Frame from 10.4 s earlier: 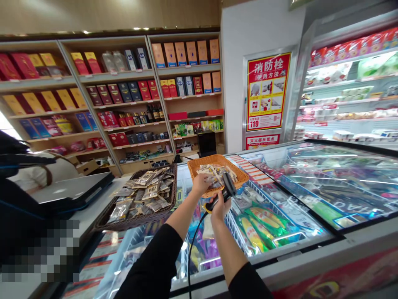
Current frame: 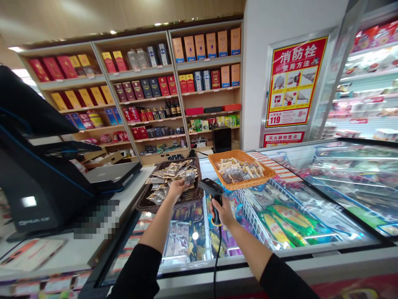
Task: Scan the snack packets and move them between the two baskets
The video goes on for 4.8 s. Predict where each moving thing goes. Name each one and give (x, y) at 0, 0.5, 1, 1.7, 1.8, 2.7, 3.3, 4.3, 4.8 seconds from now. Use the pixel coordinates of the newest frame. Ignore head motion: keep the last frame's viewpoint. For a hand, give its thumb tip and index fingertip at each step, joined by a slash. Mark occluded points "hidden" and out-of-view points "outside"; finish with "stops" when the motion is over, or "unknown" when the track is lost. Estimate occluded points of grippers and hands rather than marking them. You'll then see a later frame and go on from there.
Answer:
black and yellow barcode scanner: (213, 193) (254, 184) (258, 184) (258, 185) (257, 185) (253, 176) (256, 175) (222, 192) (223, 192)
clear and tan snack packet: (190, 178) (227, 172) (237, 172) hidden hidden hidden hidden hidden hidden
left hand: (193, 184)/(192, 182) (222, 173)/(223, 168) (238, 178)/(239, 173) (234, 180)/(239, 166) (238, 179)/(239, 165) (237, 177)/(243, 166) (235, 172)/(234, 157) (182, 190)/(186, 186) (182, 182)/(179, 183)
right hand: (212, 198)/(213, 202) (253, 184)/(250, 187) (256, 184)/(250, 185) (257, 184)/(253, 188) (255, 184)/(251, 189) (256, 176)/(258, 176) (255, 176)/(253, 178) (222, 192)/(220, 196) (222, 192)/(220, 195)

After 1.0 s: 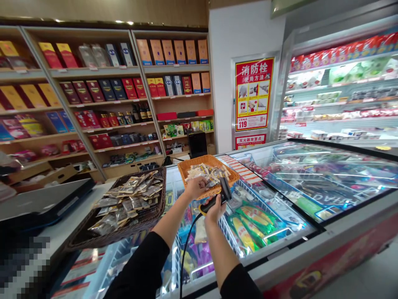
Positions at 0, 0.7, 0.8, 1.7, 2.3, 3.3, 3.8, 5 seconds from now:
black and yellow barcode scanner: (221, 194) (222, 194) (221, 194) (218, 184) (221, 183) (185, 208) stops
clear and tan snack packet: hidden hidden hidden hidden hidden hidden (142, 202) (161, 189)
left hand: (205, 189)/(206, 183) (202, 190)/(207, 175) (206, 189)/(206, 173) (206, 187)/(211, 174) (202, 181)/(202, 165) (143, 211)/(148, 205) (142, 202)/(140, 203) (160, 191)/(161, 189)
right hand: (220, 193)/(215, 195) (221, 194)/(219, 198) (219, 194)/(217, 198) (221, 185)/(223, 184) (219, 185)/(218, 186) (184, 209)/(184, 212) (184, 208)/(184, 211) (182, 211)/(186, 215)

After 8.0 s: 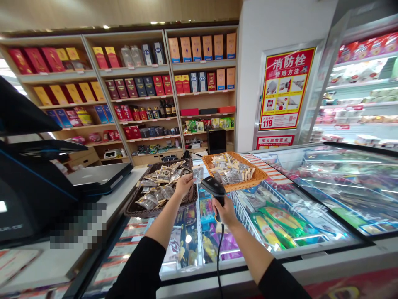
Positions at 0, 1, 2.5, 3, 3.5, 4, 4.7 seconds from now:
black and yellow barcode scanner: (216, 191) (242, 185) (212, 194) (233, 186) (241, 184) (212, 196) (216, 193)
clear and tan snack packet: (197, 175) (221, 175) hidden hidden hidden hidden hidden
clear and tan snack packet: hidden hidden (188, 180) (192, 174) (225, 174) hidden hidden
clear and tan snack packet: hidden hidden hidden hidden hidden (170, 192) (188, 177)
left hand: (198, 180)/(197, 175) (212, 176)/(215, 170) (189, 178)/(186, 176) (193, 174)/(192, 173) (219, 178)/(221, 175) (173, 193)/(162, 186) (188, 177)/(185, 175)
right hand: (213, 198)/(215, 208) (239, 186)/(238, 191) (210, 204)/(212, 206) (232, 188)/(231, 191) (242, 184)/(237, 188) (211, 199)/(211, 200) (213, 201)/(214, 198)

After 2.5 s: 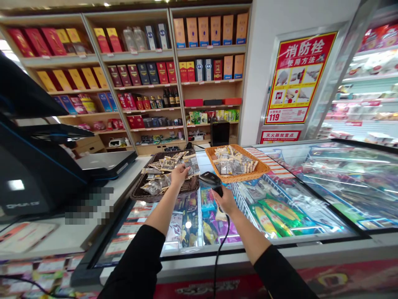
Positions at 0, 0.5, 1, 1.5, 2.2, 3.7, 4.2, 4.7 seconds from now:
black and yellow barcode scanner: (213, 183) (235, 177) (243, 175) (213, 185) (217, 182) hidden (217, 183) (218, 184)
clear and tan snack packet: (190, 169) (194, 164) (226, 166) hidden hidden hidden hidden hidden
clear and tan snack packet: hidden hidden hidden (172, 180) (190, 167) (232, 164) hidden hidden
left hand: (191, 167)/(189, 166) (195, 164)/(194, 162) (221, 168)/(223, 166) (175, 181)/(164, 174) (190, 166)/(187, 164) (234, 171)/(235, 167) (173, 168)/(172, 166) (176, 169)/(175, 170)
right hand: (211, 192)/(213, 194) (234, 178)/(232, 181) (243, 175)/(238, 179) (213, 188)/(212, 188) (214, 189)/(215, 187) unknown

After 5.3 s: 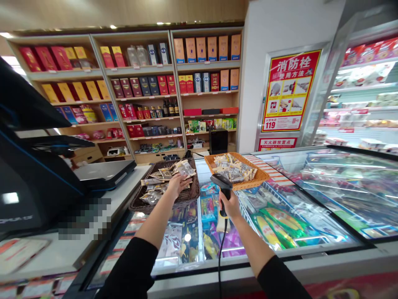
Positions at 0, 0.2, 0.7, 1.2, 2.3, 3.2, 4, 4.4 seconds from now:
black and yellow barcode scanner: (223, 187) (222, 188) (218, 188) (249, 183) (218, 194) (214, 191) (249, 185) (245, 184)
clear and tan snack packet: (185, 170) (194, 172) (193, 171) (220, 169) hidden hidden hidden hidden
clear and tan snack packet: hidden hidden hidden hidden (173, 190) (191, 174) (224, 168) (226, 172)
left hand: (188, 176)/(185, 175) (198, 178)/(194, 178) (197, 179)/(196, 177) (216, 172)/(217, 171) (175, 195)/(168, 188) (194, 176)/(187, 181) (219, 172)/(219, 166) (215, 174)/(215, 168)
right hand: (219, 192)/(221, 196) (219, 193)/(220, 196) (216, 196)/(218, 199) (246, 183)/(245, 188) (215, 197)/(216, 198) (212, 200)/(213, 199) (247, 184)/(245, 189) (241, 185)/(240, 189)

